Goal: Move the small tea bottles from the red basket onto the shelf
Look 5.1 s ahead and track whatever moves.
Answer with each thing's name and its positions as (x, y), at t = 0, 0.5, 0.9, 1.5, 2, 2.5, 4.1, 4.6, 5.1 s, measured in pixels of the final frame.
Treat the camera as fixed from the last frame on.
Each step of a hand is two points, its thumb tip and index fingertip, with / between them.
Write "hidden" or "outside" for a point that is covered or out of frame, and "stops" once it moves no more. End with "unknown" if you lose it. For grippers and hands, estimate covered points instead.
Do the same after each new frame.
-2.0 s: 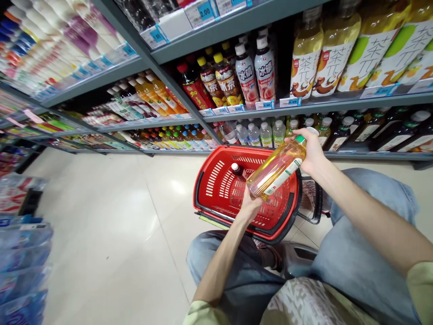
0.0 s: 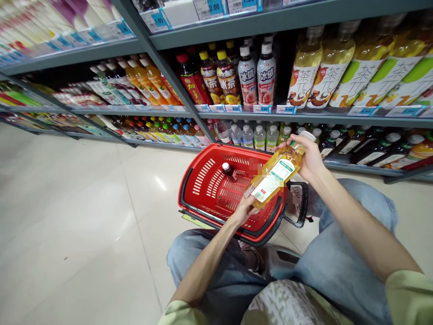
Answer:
yellow tea bottle with white cap: (276, 173) (276, 178) (282, 178) (286, 171) (302, 160) (340, 156) (365, 163) (362, 158) (359, 149)
left hand: (253, 195)/(266, 195) (253, 187)/(274, 209) (264, 190)/(272, 221) (273, 193)/(277, 210) (288, 206)/(286, 203) (287, 204)/(285, 204) (287, 206)/(288, 206) (286, 205)/(289, 209) (285, 207)/(288, 211)
right hand: (291, 134)/(291, 143) (287, 150)/(281, 149) (287, 136)/(282, 144) (290, 137)/(292, 144) (304, 134)/(309, 138) (342, 132)/(351, 134) (371, 152)/(382, 152) (371, 151)/(382, 148) (366, 142)/(378, 137)

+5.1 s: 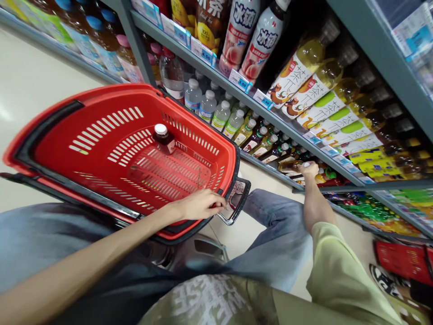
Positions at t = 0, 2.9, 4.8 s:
dark red tea bottle with camel label: (165, 139) (165, 139) (169, 155)
left hand: (221, 208)/(223, 212) (205, 220)/(216, 213) (163, 151)/(166, 145)

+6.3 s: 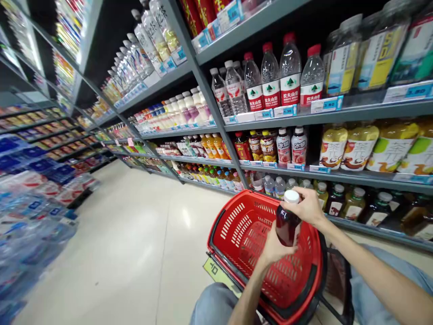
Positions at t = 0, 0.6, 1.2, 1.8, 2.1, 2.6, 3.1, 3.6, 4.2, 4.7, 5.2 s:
dark red tea bottle with camel label: (288, 221) (297, 226) (299, 224) (297, 223) (298, 223) (296, 222) (293, 221) (290, 222) (294, 221) stops
right hand: (281, 203)/(289, 203) (305, 180)/(302, 189) (302, 177)/(299, 186) (300, 177)/(298, 185) (300, 177)/(299, 185) (300, 176)/(297, 184) (299, 180)/(294, 184) (297, 183)/(293, 188) (297, 180)/(291, 182) (290, 188)/(292, 186) (294, 186)/(295, 186)

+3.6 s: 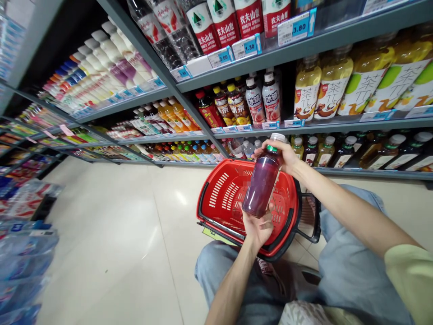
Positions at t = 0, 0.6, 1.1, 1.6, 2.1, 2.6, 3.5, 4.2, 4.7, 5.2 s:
dark red tea bottle with camel label: (262, 182) (265, 181) (266, 179) (268, 180) (265, 181) (270, 182) (271, 182) (281, 177) (284, 174) (291, 172)
left hand: (241, 202)/(265, 200) (256, 209)/(262, 193) (262, 206)/(255, 192) (266, 206)/(257, 191) (273, 209)/(253, 187) (273, 214)/(261, 190) (276, 207)/(267, 193) (268, 190)/(269, 185) (275, 192)/(273, 185) (276, 191)/(276, 184)
right hand: (266, 142)/(264, 148) (267, 138)/(261, 143) (261, 148)/(263, 146) (265, 146)/(267, 145) (265, 141)/(267, 146) (267, 140)/(269, 149) (269, 144)/(277, 150) (284, 135)/(291, 141) (287, 133)/(293, 139) (295, 130)/(300, 136)

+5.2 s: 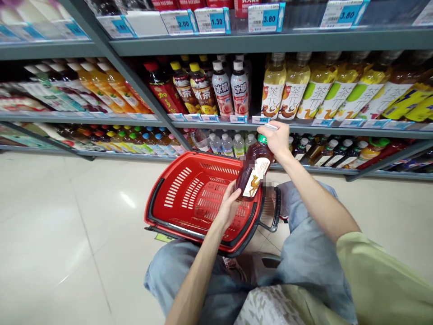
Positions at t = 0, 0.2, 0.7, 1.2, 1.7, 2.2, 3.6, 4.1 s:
dark red tea bottle with camel label: (255, 169) (259, 167) (283, 152) (316, 154) (317, 158) (299, 155) (317, 153) (316, 153)
left hand: (240, 189)/(241, 181) (243, 190)/(244, 180) (248, 191)/(250, 185) (260, 195)/(261, 191) (260, 194)/(261, 190) (257, 194)/(258, 190) (261, 194)/(261, 191) (258, 195)/(258, 192)
right hand: (260, 128)/(265, 134) (266, 126)/(270, 133) (296, 117)/(298, 121) (322, 132)/(326, 133) (317, 145)/(323, 144) (304, 143)/(310, 141) (319, 146)/(328, 142) (316, 149)/(321, 146)

